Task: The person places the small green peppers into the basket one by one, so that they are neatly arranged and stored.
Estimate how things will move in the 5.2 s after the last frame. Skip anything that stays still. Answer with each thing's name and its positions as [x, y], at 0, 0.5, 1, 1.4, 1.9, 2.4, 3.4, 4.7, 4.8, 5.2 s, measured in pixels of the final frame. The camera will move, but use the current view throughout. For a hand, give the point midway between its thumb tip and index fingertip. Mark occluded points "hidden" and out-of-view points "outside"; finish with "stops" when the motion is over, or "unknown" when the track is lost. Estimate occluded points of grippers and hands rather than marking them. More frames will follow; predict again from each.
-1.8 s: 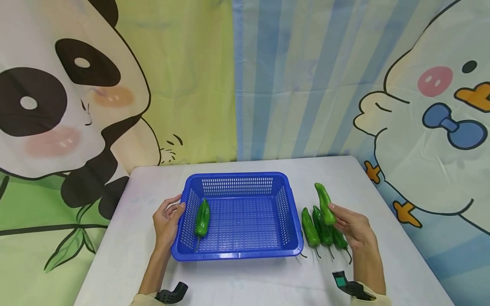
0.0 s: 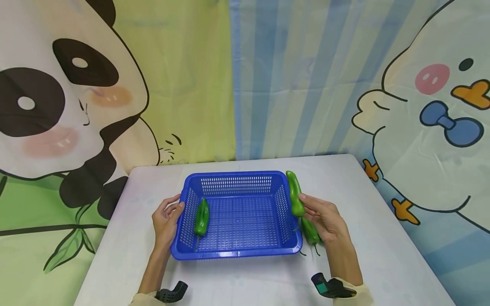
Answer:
light green pepper: [296, 194] [287, 192] [274, 193] [268, 193] [260, 196] [252, 198] [240, 202] [219, 211] [217, 212] [214, 213]
right hand: [297, 196] [287, 195] [276, 196] [271, 197] [262, 200] [254, 202] [240, 205] [218, 213] [217, 214] [213, 215]

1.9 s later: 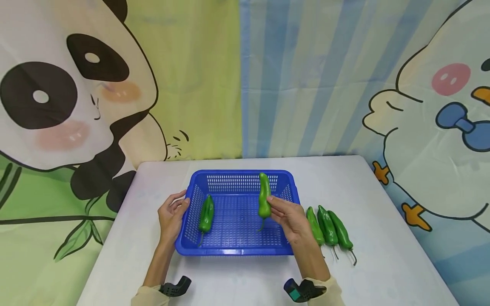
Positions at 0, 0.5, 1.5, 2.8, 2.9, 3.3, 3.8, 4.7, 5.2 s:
light green pepper: [265, 196] [257, 197] [244, 201] [223, 208] [221, 210] [218, 211] [218, 215] stops
right hand: [267, 199] [258, 201] [245, 204] [223, 211] [222, 212] [218, 213] [220, 216] stops

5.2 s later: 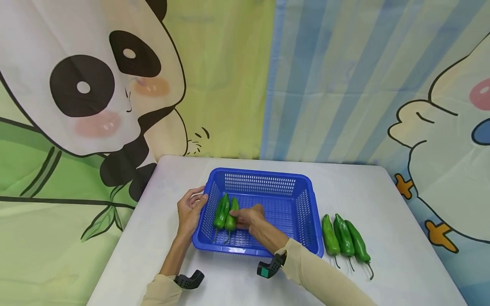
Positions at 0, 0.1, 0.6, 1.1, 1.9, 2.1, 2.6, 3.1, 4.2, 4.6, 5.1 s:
right hand: [237, 213] [236, 214] [236, 214] [238, 213] [250, 209] [250, 209] [256, 207] [266, 204] [323, 205] [345, 214] [361, 224]

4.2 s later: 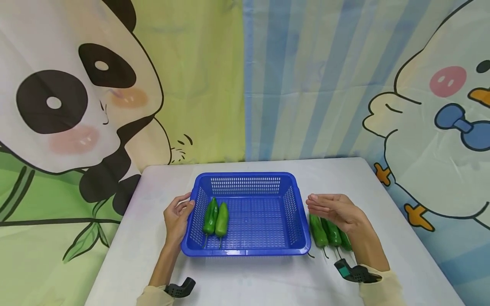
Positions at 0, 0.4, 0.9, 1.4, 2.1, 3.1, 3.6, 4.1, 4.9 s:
dark green pepper: [345, 240] [345, 240] [345, 240] [345, 240] [344, 230] [344, 230] [345, 229] [345, 227] [347, 224]
right hand: [307, 200] [329, 206] [345, 215] [348, 219] [345, 226] [344, 227] [346, 227] stops

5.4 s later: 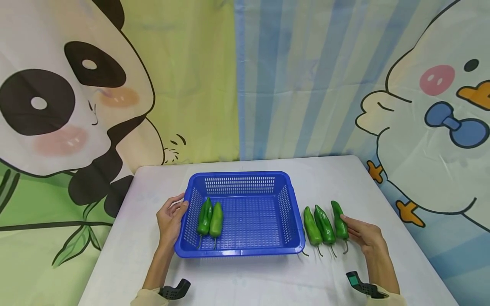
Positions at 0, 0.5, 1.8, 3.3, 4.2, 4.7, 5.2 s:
dark green pepper: [340, 220] [339, 219] [337, 216] [330, 212] [325, 209] [322, 207] [319, 206]
right hand: [340, 219] [340, 218] [341, 215] [333, 212] [328, 209] [325, 207] [321, 206]

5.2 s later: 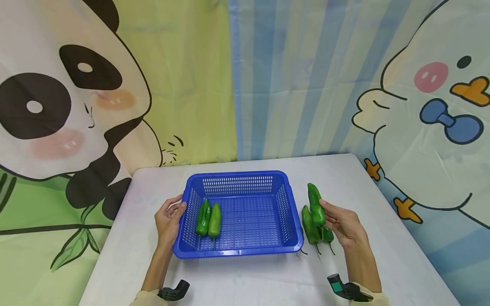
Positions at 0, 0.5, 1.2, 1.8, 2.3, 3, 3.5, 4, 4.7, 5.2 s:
dark green pepper: [316, 205] [307, 202] [297, 200] [288, 198] [281, 197] [270, 199] [258, 200] [249, 203] [234, 208] [231, 209]
right hand: [319, 205] [309, 201] [298, 199] [289, 197] [283, 196] [270, 197] [259, 199] [249, 202] [234, 206] [232, 207]

